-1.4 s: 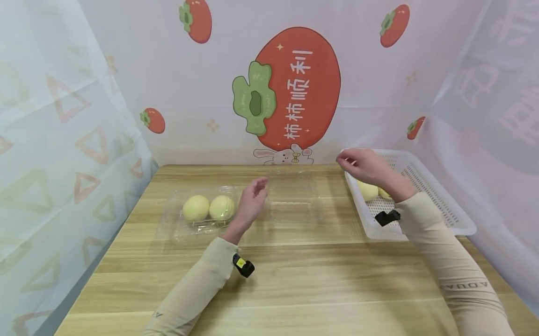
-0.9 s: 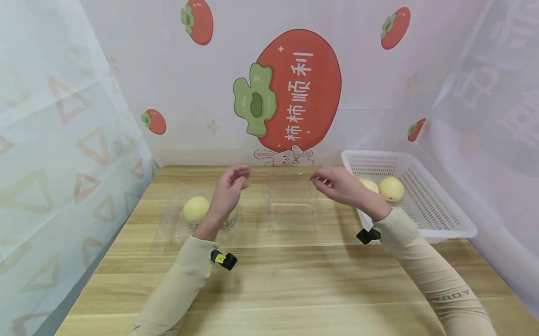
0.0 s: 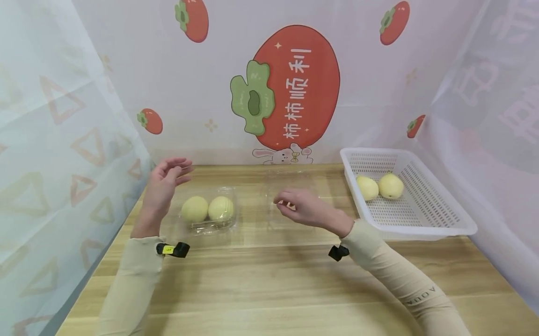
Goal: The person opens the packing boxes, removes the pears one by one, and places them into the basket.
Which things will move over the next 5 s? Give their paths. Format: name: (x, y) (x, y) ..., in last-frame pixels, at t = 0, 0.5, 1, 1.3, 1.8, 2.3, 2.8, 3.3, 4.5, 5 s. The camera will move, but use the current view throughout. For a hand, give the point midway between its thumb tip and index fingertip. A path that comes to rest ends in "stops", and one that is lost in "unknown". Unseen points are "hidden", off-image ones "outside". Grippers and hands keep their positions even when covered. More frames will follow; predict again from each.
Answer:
left hand: (178, 162) (163, 168) (158, 176) (158, 180) (161, 184) (164, 192) (167, 193) (165, 195) (166, 198) (168, 199)
right hand: (272, 208) (253, 222) (239, 227) (233, 229) (228, 233) (228, 232) (228, 232) (228, 233) (224, 228) (224, 229)

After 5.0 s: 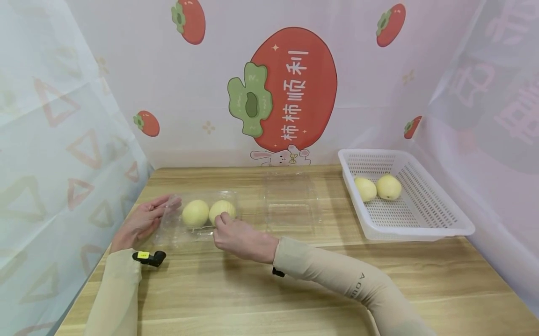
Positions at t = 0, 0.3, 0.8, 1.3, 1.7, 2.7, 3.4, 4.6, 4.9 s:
right hand: (222, 231) (223, 232) (228, 234) (225, 231) (223, 233) (218, 230) (204, 231) (195, 229) (186, 231)

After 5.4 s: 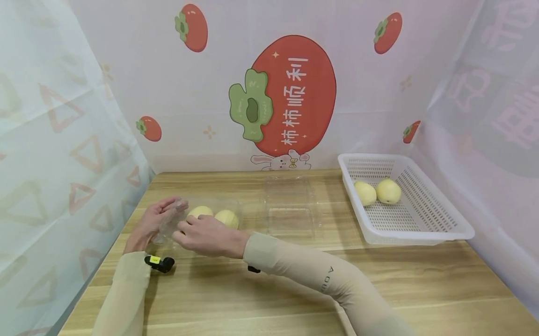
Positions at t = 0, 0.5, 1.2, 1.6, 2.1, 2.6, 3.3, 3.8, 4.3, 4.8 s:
clear plastic clamshell box: (204, 222) (207, 221) (207, 222) (208, 224) (209, 219) (209, 213) (211, 213) (212, 218) stops
right hand: (181, 237) (184, 231) (184, 220) (185, 207) (196, 191) (207, 171) (223, 162) (220, 170) (205, 189) (193, 205)

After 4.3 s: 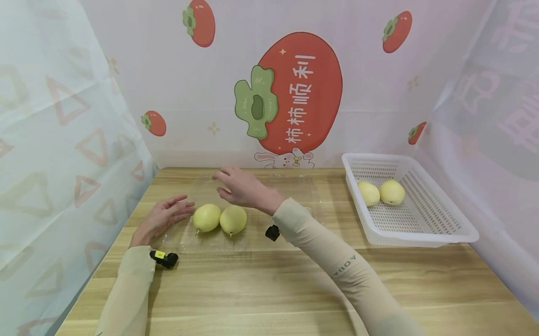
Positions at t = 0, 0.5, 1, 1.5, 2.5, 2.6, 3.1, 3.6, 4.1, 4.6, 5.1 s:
yellow pear: (207, 217) (207, 217) (207, 217) (207, 217) (203, 223) (203, 223) (201, 223) (204, 217) (218, 202) (244, 191) (276, 182)
right hand: (210, 185) (197, 201) (192, 216) (193, 223) (191, 231) (191, 231) (187, 231) (188, 225) (201, 209) (231, 198) (260, 187)

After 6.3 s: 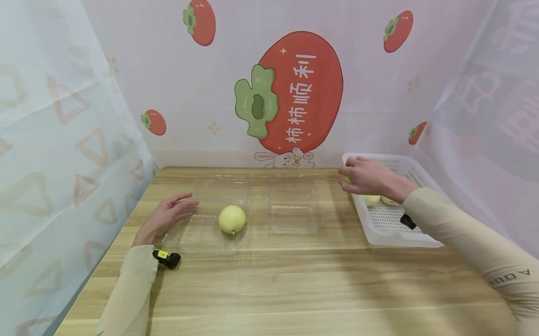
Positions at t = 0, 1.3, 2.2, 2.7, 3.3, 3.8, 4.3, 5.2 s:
yellow pear: (351, 177) (403, 190) (412, 204) (410, 219) (409, 223) stops
right hand: (339, 181) (391, 192) (398, 208) (393, 220) (392, 215) (390, 206) (378, 195) (340, 185)

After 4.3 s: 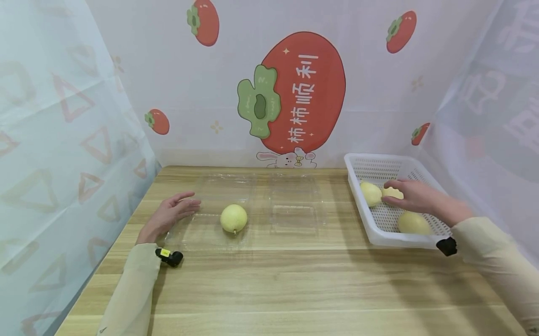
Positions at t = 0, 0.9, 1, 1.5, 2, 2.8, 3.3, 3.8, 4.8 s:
right hand: (380, 196) (342, 186) (337, 185) (309, 188) (277, 184) (237, 191) (220, 201) (211, 213) (212, 226)

